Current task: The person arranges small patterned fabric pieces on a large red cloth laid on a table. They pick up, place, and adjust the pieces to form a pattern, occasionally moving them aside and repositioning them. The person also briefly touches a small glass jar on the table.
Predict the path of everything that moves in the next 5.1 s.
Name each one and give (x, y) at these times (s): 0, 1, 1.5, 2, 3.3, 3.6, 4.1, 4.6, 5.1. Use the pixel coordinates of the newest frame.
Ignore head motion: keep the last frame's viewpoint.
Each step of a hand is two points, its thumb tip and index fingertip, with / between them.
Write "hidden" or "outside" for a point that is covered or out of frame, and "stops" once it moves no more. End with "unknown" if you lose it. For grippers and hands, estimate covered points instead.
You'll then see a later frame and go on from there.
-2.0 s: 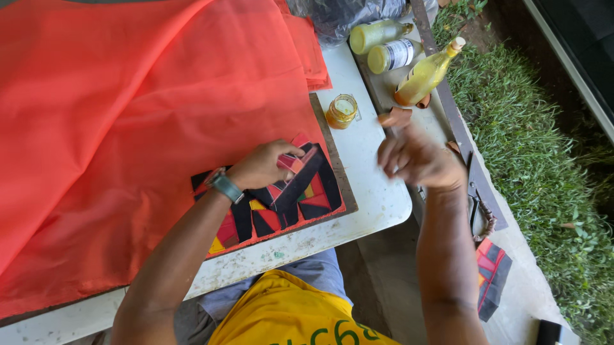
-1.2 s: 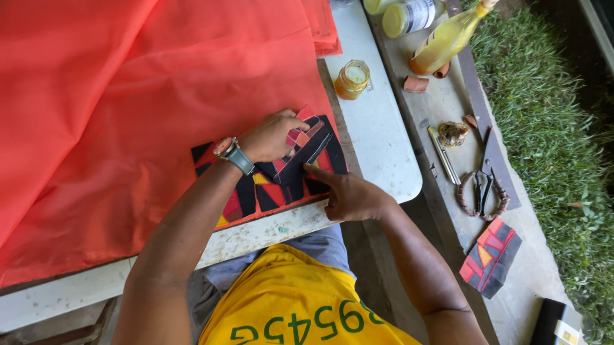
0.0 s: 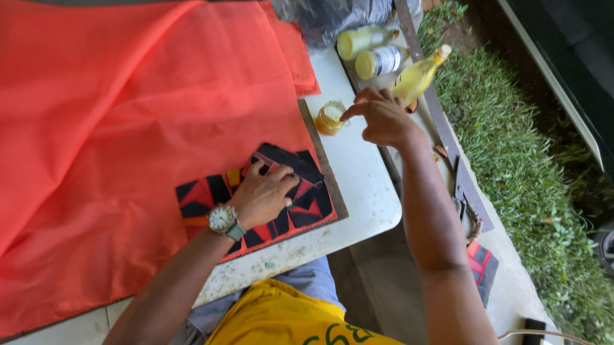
red and black patchwork fabric piece: (286, 170) (284, 170) (298, 180) (297, 184) (296, 182) (295, 181) (293, 182) (300, 179) (283, 182)
left hand: (290, 203)/(295, 183) (287, 198)/(296, 176) (290, 188)/(305, 171) (288, 195)/(294, 170) (292, 181)/(283, 147) (292, 183)/(274, 131) (291, 189)/(273, 133) (301, 172)/(287, 138) (280, 166)/(253, 133)
right hand: (373, 136)/(343, 122) (332, 232)/(308, 202) (345, 138)/(339, 126) (338, 202)/(322, 156) (359, 130)/(329, 123) (380, 167)/(362, 134) (343, 224)/(310, 189) (334, 240)/(302, 217) (352, 232)/(339, 189)

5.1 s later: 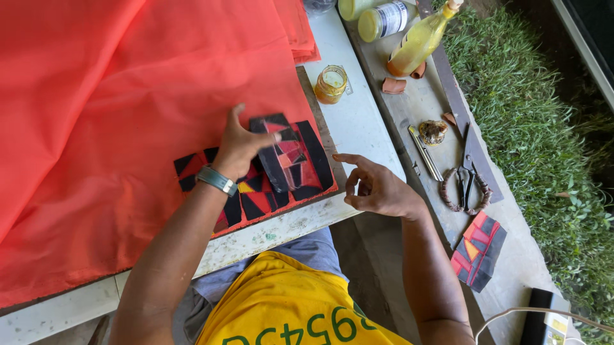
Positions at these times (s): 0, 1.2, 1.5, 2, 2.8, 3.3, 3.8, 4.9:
red and black patchwork fabric piece: (279, 152) (281, 150) (278, 150) (281, 151) (144, 182) (133, 206) (124, 208) (106, 216)
left hand: (275, 134)/(246, 101) (269, 145)/(236, 109) (269, 146)/(238, 111) (269, 140)/(234, 111) (134, 181)/(87, 139) (124, 199)/(92, 181) (119, 198)/(95, 178) (166, 123)/(186, 129)
right hand: (348, 201)/(335, 157) (335, 196)/(317, 162) (333, 188)/(317, 153) (308, 206)/(295, 183) (252, 173)/(294, 103) (251, 171)/(283, 117) (170, 211)/(182, 135) (209, 170)/(238, 117)

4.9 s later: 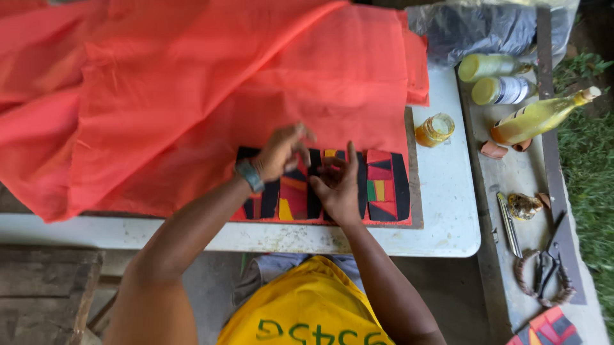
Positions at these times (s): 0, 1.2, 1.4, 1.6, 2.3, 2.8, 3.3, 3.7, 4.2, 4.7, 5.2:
left hand: (295, 129)/(305, 138) (193, 155)/(211, 150) (215, 183)/(227, 169) (231, 183)/(254, 179) (213, 121)/(203, 129) (237, 203)/(232, 155) (236, 207)/(231, 153) (239, 133)/(265, 132) (239, 172)/(219, 129) (288, 166)/(298, 159) (436, 175)/(439, 129)
right hand: (313, 178)/(352, 142) (273, 198)/(300, 147) (270, 199)/(296, 148) (271, 203)/(296, 153) (313, 173)/(344, 141) (248, 208)/(240, 159) (262, 198)/(255, 176) (284, 200)/(310, 147) (278, 206)/(297, 151) (340, 204)/(355, 168) (574, 229)/outside

